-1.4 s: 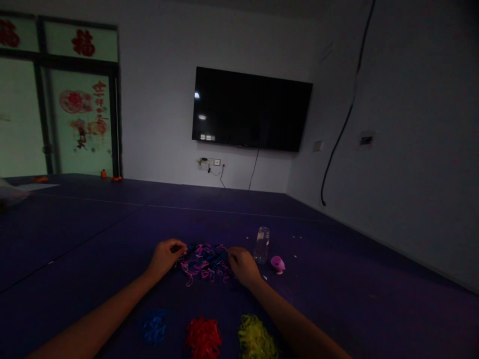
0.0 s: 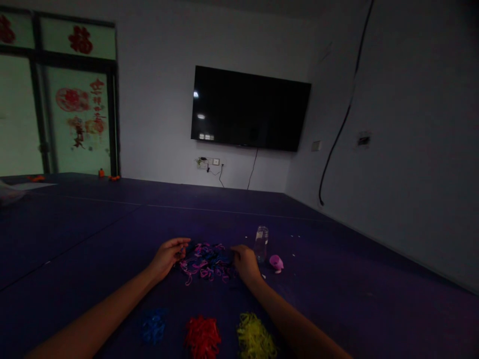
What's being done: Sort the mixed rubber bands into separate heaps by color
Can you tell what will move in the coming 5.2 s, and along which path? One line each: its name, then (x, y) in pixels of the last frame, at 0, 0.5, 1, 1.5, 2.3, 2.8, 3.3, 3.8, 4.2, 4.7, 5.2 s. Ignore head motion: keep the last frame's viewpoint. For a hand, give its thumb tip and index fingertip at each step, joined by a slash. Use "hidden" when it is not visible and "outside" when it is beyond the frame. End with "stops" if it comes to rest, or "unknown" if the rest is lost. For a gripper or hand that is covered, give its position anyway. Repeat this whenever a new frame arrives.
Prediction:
left hand: (186, 247)/(189, 242) (190, 248)/(189, 242) (190, 248)/(191, 244) (187, 244)/(191, 235) (194, 261)/(192, 268) (192, 257)/(190, 265) stops
right hand: (238, 255)/(229, 250) (234, 259)/(224, 257) (230, 264)/(218, 257) (230, 259)/(217, 254) (226, 262)/(221, 254) (228, 261)/(220, 257) (229, 260)/(218, 257) (232, 254)/(220, 250) (230, 255)/(220, 251) (232, 259)/(224, 256) (231, 263)/(224, 262)

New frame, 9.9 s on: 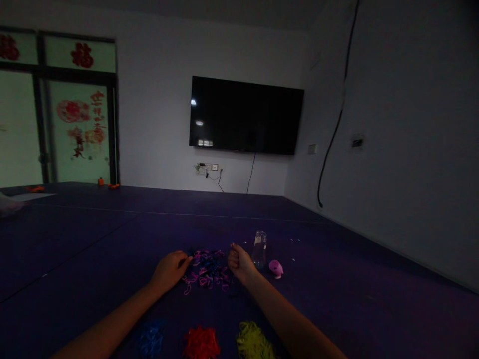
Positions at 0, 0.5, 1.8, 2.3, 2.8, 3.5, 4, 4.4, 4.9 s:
left hand: (192, 258)/(187, 270) (191, 258)/(185, 271) (189, 261)/(191, 268) (186, 253)/(187, 256) (179, 248)/(176, 251) (184, 243)/(185, 255) (202, 271)/(204, 268) (201, 278)/(206, 276) (195, 269)/(199, 270)
right hand: (231, 242)/(234, 250) (233, 245)/(232, 252) (218, 266)/(218, 271) (219, 264)/(220, 268) (210, 274)/(214, 272) (221, 259)/(220, 263) (219, 268)/(217, 271) (215, 278)/(207, 275) (219, 268)/(212, 262)

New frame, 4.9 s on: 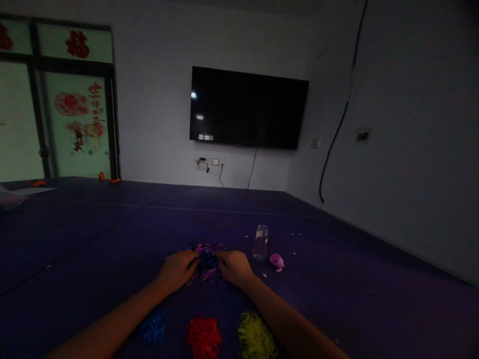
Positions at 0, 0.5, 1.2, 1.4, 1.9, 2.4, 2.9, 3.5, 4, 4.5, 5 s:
small bunch of blue rubber bands: hidden hidden hidden hidden (213, 246) (210, 249) (205, 254) (206, 256) (204, 254) (202, 264) (200, 275)
left hand: (197, 262)/(200, 263) (195, 264)/(200, 267) (195, 262)/(198, 268) (194, 263)/(200, 267) (201, 246)/(201, 255) (206, 257)/(210, 256) (205, 251)/(204, 259) (206, 252)/(201, 260) (203, 254)/(202, 255) (207, 256)/(212, 260) (204, 258)/(205, 257)
right hand: (220, 261)/(213, 256) (214, 264)/(212, 264) (213, 261)/(214, 262) (215, 258)/(214, 258) (217, 247)/(215, 250) (205, 256)/(205, 262) (204, 262)/(206, 259) (207, 260)/(204, 253) (207, 256)/(204, 256) (192, 254)/(194, 270) (210, 230)/(195, 242)

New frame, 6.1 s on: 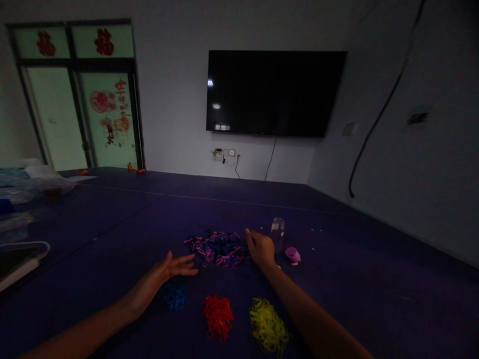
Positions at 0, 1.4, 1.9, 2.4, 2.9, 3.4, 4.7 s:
left hand: (177, 254)/(194, 269) (203, 241)/(209, 243) (203, 240)/(209, 242) (200, 241)/(203, 248) (199, 241)/(207, 242) (201, 241)/(204, 244) (207, 237)/(207, 240)
right hand: (246, 232)/(247, 242) (236, 249)/(230, 245) (237, 249)/(230, 245) (236, 249)/(229, 246) (236, 250)/(229, 246) (235, 250)/(229, 247) (231, 251)/(220, 245)

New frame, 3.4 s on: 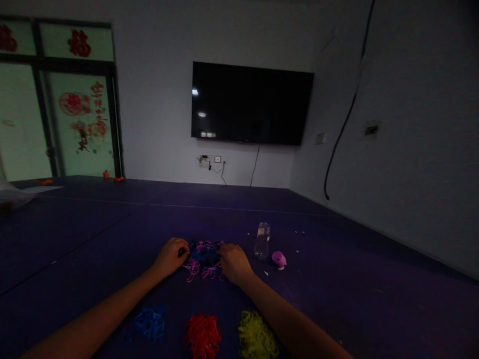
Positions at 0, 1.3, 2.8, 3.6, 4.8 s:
left hand: (186, 253)/(189, 256) (192, 248)/(192, 251) (197, 254)/(199, 252) (193, 252)/(196, 253) (194, 258)/(194, 264)
right hand: (222, 259)/(216, 257) (217, 261)/(207, 256) (206, 269)/(194, 259) (211, 262)/(200, 253) (214, 261)/(212, 264)

